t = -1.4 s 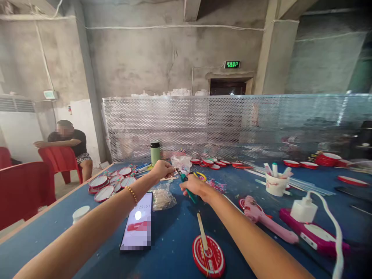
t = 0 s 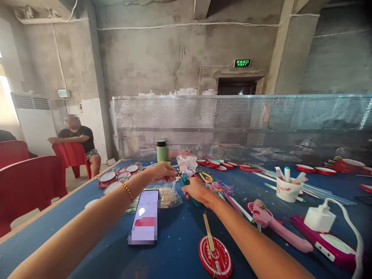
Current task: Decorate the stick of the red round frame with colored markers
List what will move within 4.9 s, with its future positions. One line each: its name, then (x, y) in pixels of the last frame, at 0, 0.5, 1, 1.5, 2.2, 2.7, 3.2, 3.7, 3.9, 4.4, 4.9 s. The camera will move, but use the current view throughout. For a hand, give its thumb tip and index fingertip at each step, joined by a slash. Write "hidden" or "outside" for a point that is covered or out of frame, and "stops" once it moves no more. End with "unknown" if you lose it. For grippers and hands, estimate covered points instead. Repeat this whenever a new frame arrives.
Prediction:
green-handled pliers: (187, 184) (185, 181) (187, 183) (193, 190) (191, 189) stops
left hand: (180, 175)/(176, 177) (180, 175)/(178, 177) (181, 175)/(179, 178) (184, 179)/(183, 180) (189, 172)/(187, 171) (185, 179)/(182, 177) unknown
right hand: (185, 191)/(185, 190) (185, 192)/(185, 188) (184, 191)/(185, 191) (188, 192)/(189, 194) (185, 189)/(186, 190) (186, 190)/(185, 191) (180, 188)/(182, 191) (184, 189)/(185, 193) (181, 187)/(182, 192) (177, 185)/(179, 185) (189, 189)/(186, 191)

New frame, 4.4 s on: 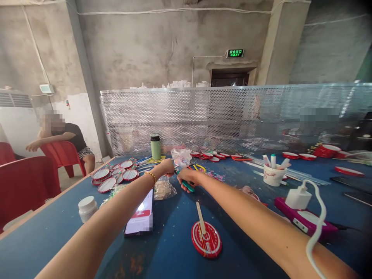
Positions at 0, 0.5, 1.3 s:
green-handled pliers: (184, 181) (185, 179) (187, 165)
left hand: (181, 171)/(180, 169) (175, 167)/(173, 162) (176, 172)/(178, 176)
right hand: (172, 177)/(174, 178) (183, 180)/(180, 182) (182, 171)/(182, 167)

